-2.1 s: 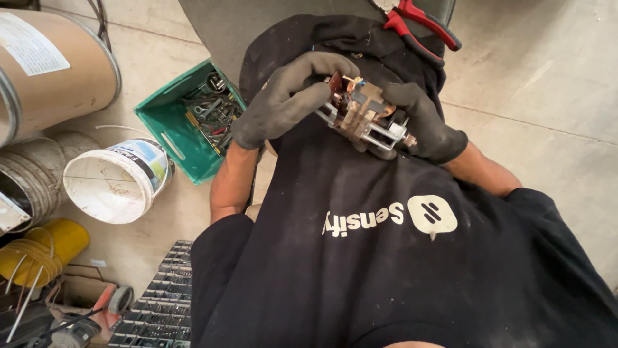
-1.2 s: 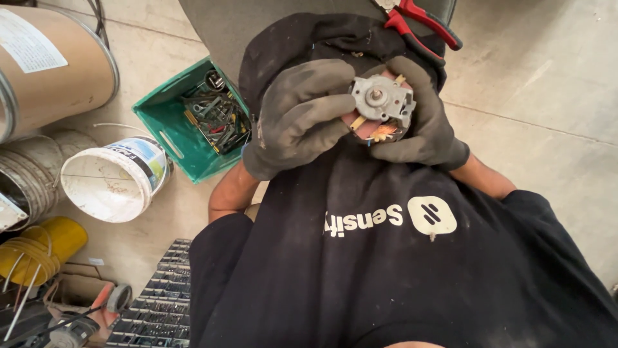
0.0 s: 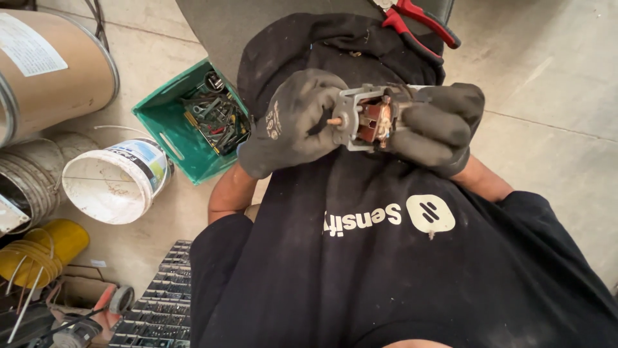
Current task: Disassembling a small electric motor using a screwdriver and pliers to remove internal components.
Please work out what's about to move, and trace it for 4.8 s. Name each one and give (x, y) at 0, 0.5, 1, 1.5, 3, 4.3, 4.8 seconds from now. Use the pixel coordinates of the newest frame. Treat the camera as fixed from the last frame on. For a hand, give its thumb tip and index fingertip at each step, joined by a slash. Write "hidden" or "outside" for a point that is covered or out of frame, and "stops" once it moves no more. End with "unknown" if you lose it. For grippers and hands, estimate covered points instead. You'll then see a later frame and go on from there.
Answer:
small electric motor: (384, 119) (402, 121) (415, 103) (398, 106) (400, 95) (290, 67) (296, 63)
left hand: (354, 124)/(333, 114) (374, 153)/(357, 146) (383, 177)/(375, 119) (380, 158)/(372, 112) (336, 111)/(343, 74) (297, 68)/(293, 48) (312, 65)/(302, 48)
right hand: (379, 121)/(403, 113) (379, 118)/(393, 115) (381, 152)/(423, 125) (395, 115)/(405, 108) (386, 129)/(419, 62) unknown

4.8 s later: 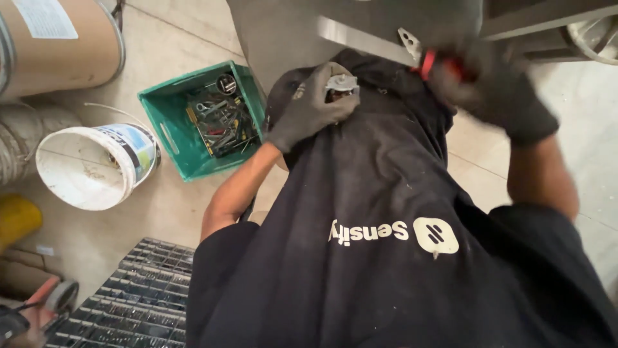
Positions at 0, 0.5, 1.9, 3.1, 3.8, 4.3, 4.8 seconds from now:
small electric motor: (340, 90) (354, 72) (351, 78) (354, 88) (357, 99) (368, 115) (368, 117)
red-handled flathead screwdriver: (406, 58) (418, 108) (409, 113) (403, 102) (391, 104) (387, 121) (386, 124)
left hand: (355, 95)/(348, 78) (366, 80)/(353, 56) (366, 85)/(348, 50) (367, 103)/(346, 72) (366, 124)/(340, 62) (352, 107)/(366, 90) (360, 117)/(366, 95)
right hand: (445, 58)/(434, 44) (440, 133)/(431, 112) (424, 137)/(415, 117) (419, 122)/(412, 105) (408, 125)/(393, 105) (402, 151)/(394, 120) (407, 148)/(392, 125)

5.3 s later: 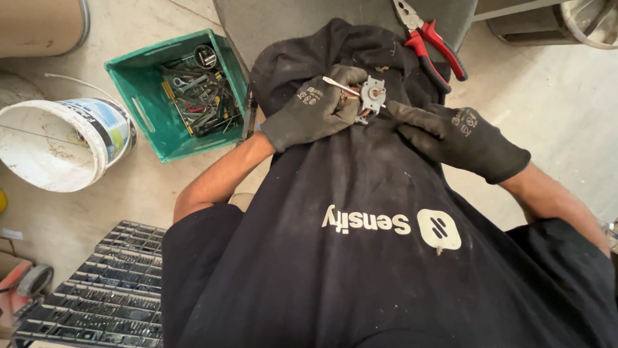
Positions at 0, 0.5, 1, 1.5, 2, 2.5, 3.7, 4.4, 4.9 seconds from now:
small electric motor: (367, 100) (368, 98) (356, 95) (337, 66) (329, 59) (332, 68) (310, 54) (297, 47) (255, 39)
red-handled flathead screwdriver: (384, 106) (385, 103) (384, 99) (444, 79) (396, 94) (389, 95) (365, 73) (335, 50) (286, 43)
left hand: (356, 101)/(364, 78) (352, 100)/(363, 77) (344, 97)/(358, 71) (353, 88)/(342, 43) (346, 73)/(319, 50) (330, 40)/(337, 39) (293, 46)/(280, 17) (306, 28)/(282, 6) (258, 20)/(243, 6)
right hand: (408, 132)/(391, 106) (411, 128)/(394, 105) (395, 109)/(391, 85) (460, 96)/(453, 78) (413, 116)/(406, 90) (402, 119)/(396, 96) (371, 92)/(364, 67) (356, 73)/(343, 50) (299, 61)/(276, 33)

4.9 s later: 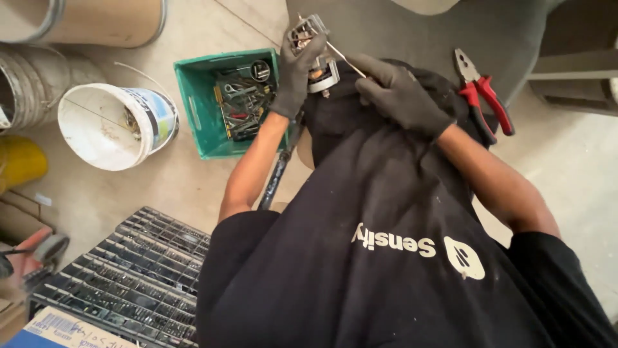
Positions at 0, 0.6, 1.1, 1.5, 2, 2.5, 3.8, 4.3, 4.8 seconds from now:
small electric motor: (315, 54) (299, 36) (329, 40) (345, 36) (350, 38) (341, 46) (338, 42) (330, 37) (326, 37)
red-handled flathead screwdriver: (350, 64) (324, 45) (391, 70) (399, 69) (393, 71) (389, 78) (388, 72) (383, 61) (378, 65)
left hand: (323, 38)/(309, 22) (298, 20)/(286, 2) (326, 49)/(338, 26) (365, 59)/(341, 26) (374, 55)/(331, 26) (354, 61)/(317, 15) (350, 54)/(323, 22) (346, 52)/(322, 23) (344, 48)/(322, 24)
right hand: (359, 81)/(341, 53) (335, 71)/(327, 41) (408, 96)/(397, 68) (416, 97)/(406, 68) (402, 97)/(395, 67) (397, 100)/(393, 71) (398, 89)/(392, 71) (392, 81)/(382, 64) (389, 87)/(381, 68)

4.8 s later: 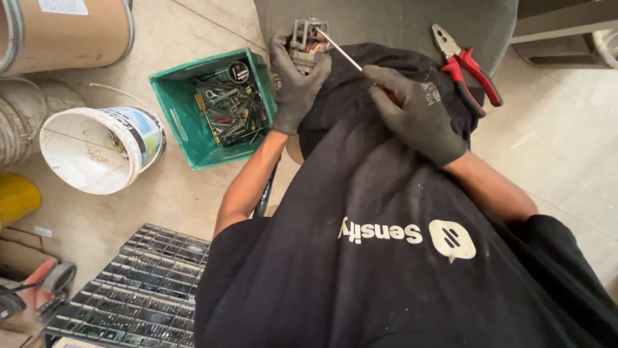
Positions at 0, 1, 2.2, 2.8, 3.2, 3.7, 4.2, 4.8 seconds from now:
small electric motor: (307, 46) (302, 48) (290, 42) (288, 46) (313, 50) (340, 69) (352, 73) (343, 66)
red-handled flathead screwdriver: (361, 70) (341, 70) (321, 66) (318, 70) (362, 69) (379, 82) (399, 83) (381, 86)
left hand: (326, 55)/(302, 34) (318, 52)/(283, 23) (293, 42)/(267, 25) (291, 45)/(266, 27) (291, 42)/(291, 22) (352, 61)/(326, 48) (365, 69)/(343, 55) (356, 79)/(336, 32)
right hand: (374, 90)/(364, 71) (350, 93)/(345, 64) (330, 94)/(321, 61) (326, 98)/(319, 63) (368, 88)/(358, 61) (389, 99)/(379, 71) (408, 101)/(396, 78) (396, 113)/(389, 85)

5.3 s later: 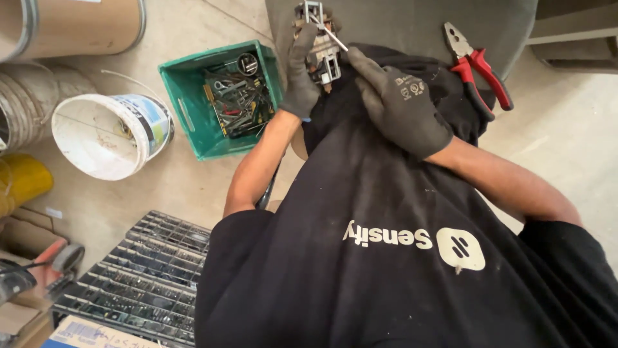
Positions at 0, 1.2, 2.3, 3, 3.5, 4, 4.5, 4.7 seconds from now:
small electric motor: (319, 46) (358, 103) (395, 127) (401, 127) (396, 125) (400, 126) stops
red-handled flathead screwdriver: (353, 56) (429, 96) (452, 117) (457, 122) (457, 114) (461, 121) (466, 104) (471, 102)
left hand: (314, 31)/(333, 20) (348, 97)/(386, 71) (406, 134)/(416, 90) (420, 133)/(415, 104) (415, 134)/(415, 106) (419, 134)/(411, 104) (418, 139)/(410, 102) (420, 135)/(411, 101)
right hand: (361, 83)/(349, 51) (435, 107)/(434, 84) (467, 121)/(452, 105) (470, 132)/(451, 106) (474, 129)/(449, 99) (464, 130)/(460, 111) (499, 105)/(461, 88) (500, 100)/(468, 82)

